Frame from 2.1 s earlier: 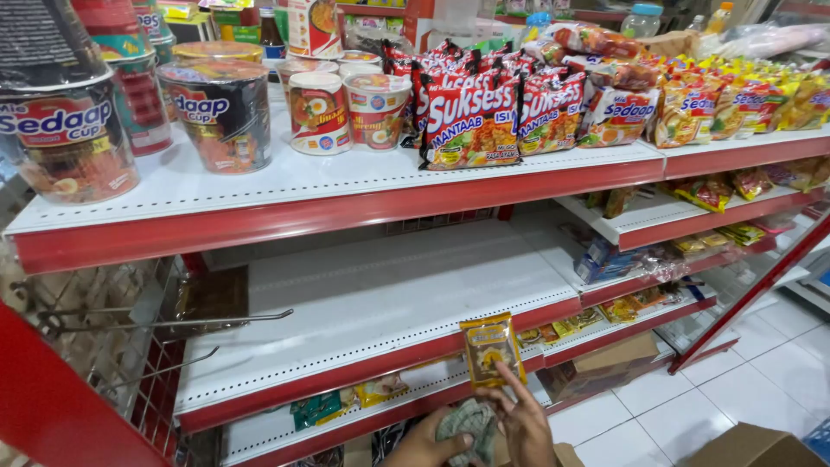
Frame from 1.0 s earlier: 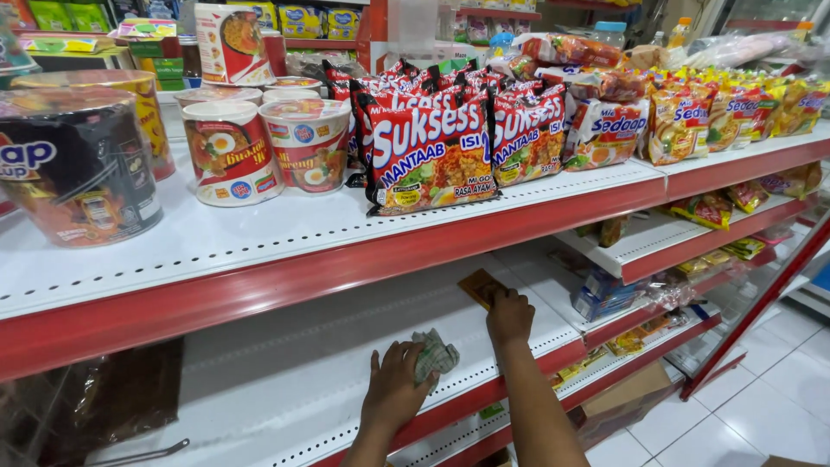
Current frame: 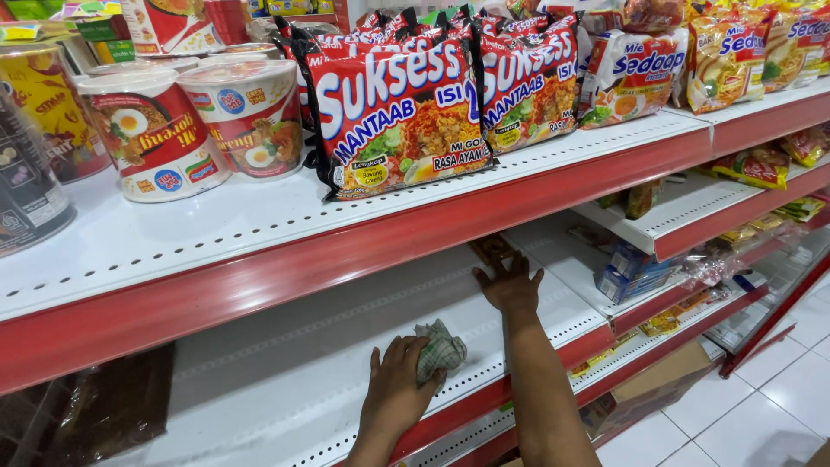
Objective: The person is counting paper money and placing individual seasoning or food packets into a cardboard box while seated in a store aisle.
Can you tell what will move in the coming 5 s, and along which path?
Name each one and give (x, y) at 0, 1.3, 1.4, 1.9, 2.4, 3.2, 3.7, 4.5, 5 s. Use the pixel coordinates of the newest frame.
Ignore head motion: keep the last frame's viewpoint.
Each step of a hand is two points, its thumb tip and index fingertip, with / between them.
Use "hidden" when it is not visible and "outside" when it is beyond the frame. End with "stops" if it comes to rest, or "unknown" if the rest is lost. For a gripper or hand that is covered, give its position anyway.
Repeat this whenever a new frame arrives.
green checked cloth: (441, 349) (438, 342) (439, 344) (475, 365) outside outside outside outside outside
gold seasoning packet: (493, 249) (478, 229) stops
left hand: (443, 373)/(426, 339) (442, 366)/(425, 333) (443, 367)/(425, 334) (454, 403)/(469, 353) outside outside outside outside outside
right hand: (474, 271)/(495, 249) (488, 298)/(511, 274) (498, 334)/(520, 308) outside outside outside outside outside outside

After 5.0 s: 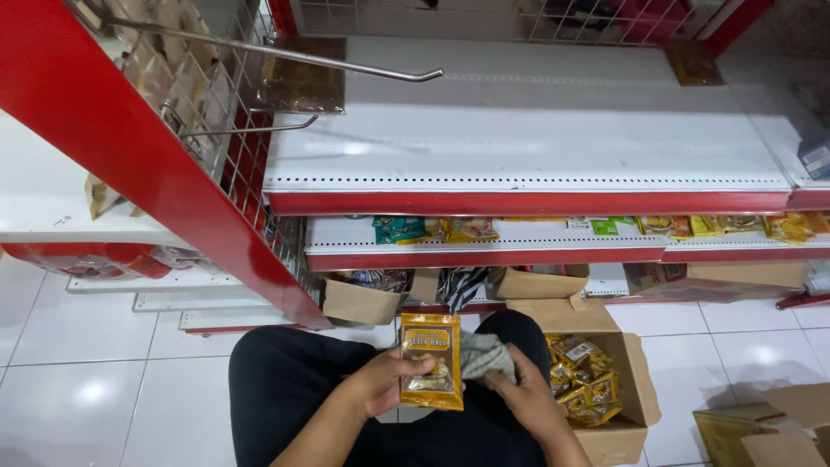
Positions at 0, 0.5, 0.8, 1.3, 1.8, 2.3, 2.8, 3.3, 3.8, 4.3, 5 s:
green checked cloth: (485, 357) (478, 336) (452, 365) (544, 350) (464, 333) (472, 396) (504, 374) (577, 275) (596, 179) (603, 171) (598, 169)
gold seasoning packet: (431, 361) (450, 379) (442, 358) (417, 345) (444, 346) (455, 296) (505, 304) (692, 257) (715, 164) (715, 108) hidden
left hand: (433, 362)/(447, 348) (436, 347)/(462, 359) (418, 316)/(458, 329) (414, 314)/(425, 314) (436, 297)/(482, 298) (441, 287)/(433, 266) (489, 355)/(497, 332) (571, 290)/(582, 247) (594, 202)/(594, 164) (597, 194)/(594, 160) (593, 193)/(590, 160)
right hand: (486, 372)/(482, 350) (493, 356)/(502, 325) (464, 383)/(452, 357) (543, 371)/(540, 349) (479, 354)/(474, 333) (500, 387)/(483, 357) (528, 371)/(521, 331) (690, 308)/(705, 285) (719, 190)/(730, 176) (734, 123)/(741, 107) (697, 108)/(710, 111)

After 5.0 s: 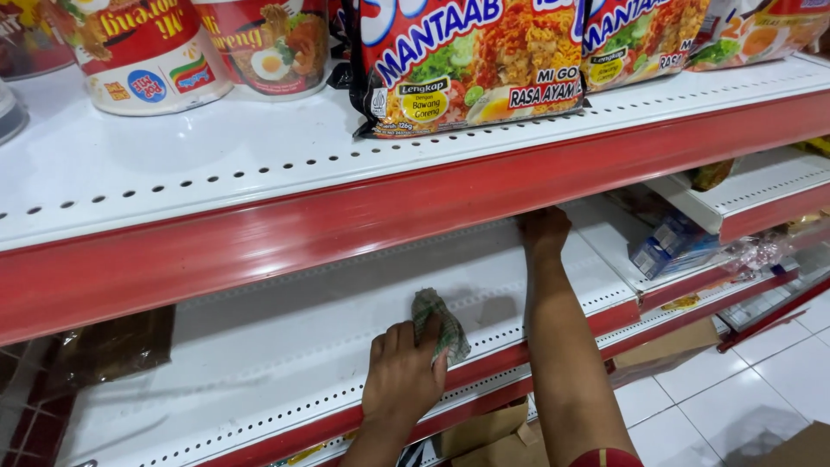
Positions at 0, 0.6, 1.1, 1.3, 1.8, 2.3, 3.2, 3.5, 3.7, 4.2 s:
green checked cloth: (441, 326) (438, 323) (437, 328) (440, 329) (447, 325) outside (473, 465) outside outside outside
gold seasoning packet: hidden hidden hidden (526, 204) hidden hidden hidden hidden hidden (521, 164)
left hand: (445, 354)/(431, 317) (443, 352)/(428, 317) (442, 356)/(427, 322) (448, 358)/(434, 323) (445, 359)/(444, 317) outside outside/(476, 463) outside outside outside
right hand: (525, 212)/(537, 212) (507, 206)/(518, 179) (497, 206)/(522, 176) (513, 245)/(537, 218) outside outside outside outside outside outside

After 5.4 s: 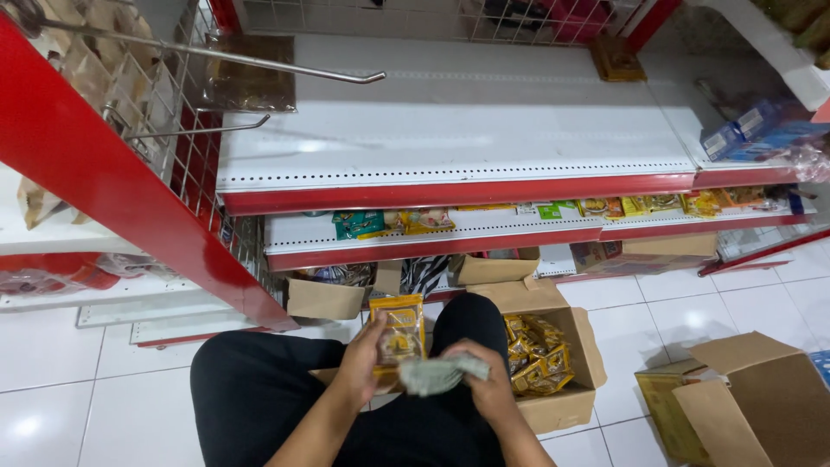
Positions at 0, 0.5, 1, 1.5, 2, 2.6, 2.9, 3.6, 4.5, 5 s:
green checked cloth: (440, 374) (436, 324) (441, 391) (499, 373) (579, 240) (554, 157) (550, 157) (549, 160) stops
gold seasoning packet: (398, 333) (417, 333) (423, 298) (520, 300) (700, 252) (654, 126) (652, 107) (649, 86) (646, 74) (669, 54)
left hand: (381, 314)/(401, 315) (405, 310)/(439, 307) (417, 298)/(411, 279) (503, 369)/(502, 347) (564, 267)/(577, 203) (551, 168)/(537, 123) (547, 170)/(533, 128) (544, 176)/(530, 133) (542, 178)/(526, 136) (540, 176)/(522, 136)
right hand: (458, 375)/(445, 360) (447, 355)/(436, 321) (461, 381)/(445, 347) (518, 358)/(510, 310) (642, 282)/(659, 260) (631, 148)/(671, 139) (627, 133)/(658, 120) (637, 110)/(659, 111) (640, 74)/(633, 84) (638, 96)/(634, 108)

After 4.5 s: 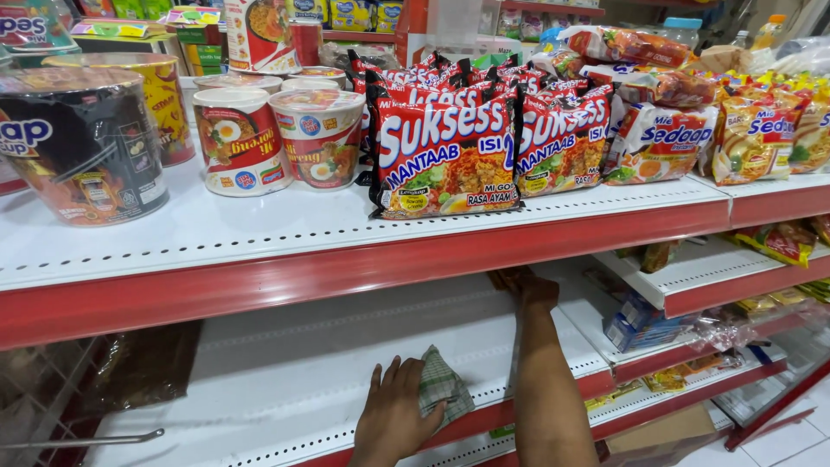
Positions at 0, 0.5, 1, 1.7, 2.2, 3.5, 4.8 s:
green checked cloth: (442, 385) (437, 382) (456, 429) outside outside outside outside
left hand: (440, 405)/(416, 362) (437, 404)/(413, 361) (447, 457)/(435, 406) outside outside outside outside
right hand: (521, 267)/(520, 274) (520, 291)/(521, 302) outside outside outside outside outside

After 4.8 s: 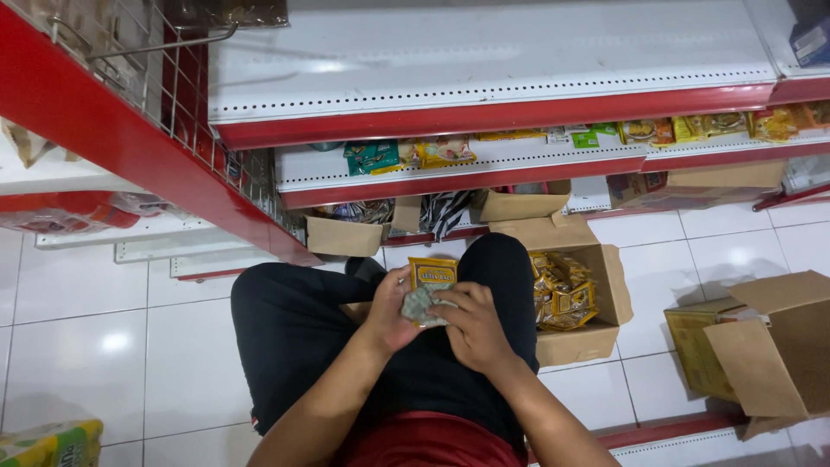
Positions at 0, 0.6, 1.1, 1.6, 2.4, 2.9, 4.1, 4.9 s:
green checked cloth: (423, 306) (481, 273) (427, 319) (476, 328) (664, 117) (633, 87) (626, 80) (620, 82)
gold seasoning packet: (433, 285) (432, 287) (423, 258) (485, 256) outside outside outside outside
left hand: (407, 264)/(441, 266) (420, 265)/(454, 264) (409, 238)/(431, 236) (470, 272)/(434, 216) (605, 117)/(668, 70) (600, 92)/(617, 47) (582, 89)/(604, 44) (580, 93)/(599, 46)
right hand: (453, 319)/(433, 305) (485, 285)/(490, 261) (450, 324)/(437, 313) (496, 331)/(484, 280) (795, 118)/(808, 100) (759, 12)/outside outside outside

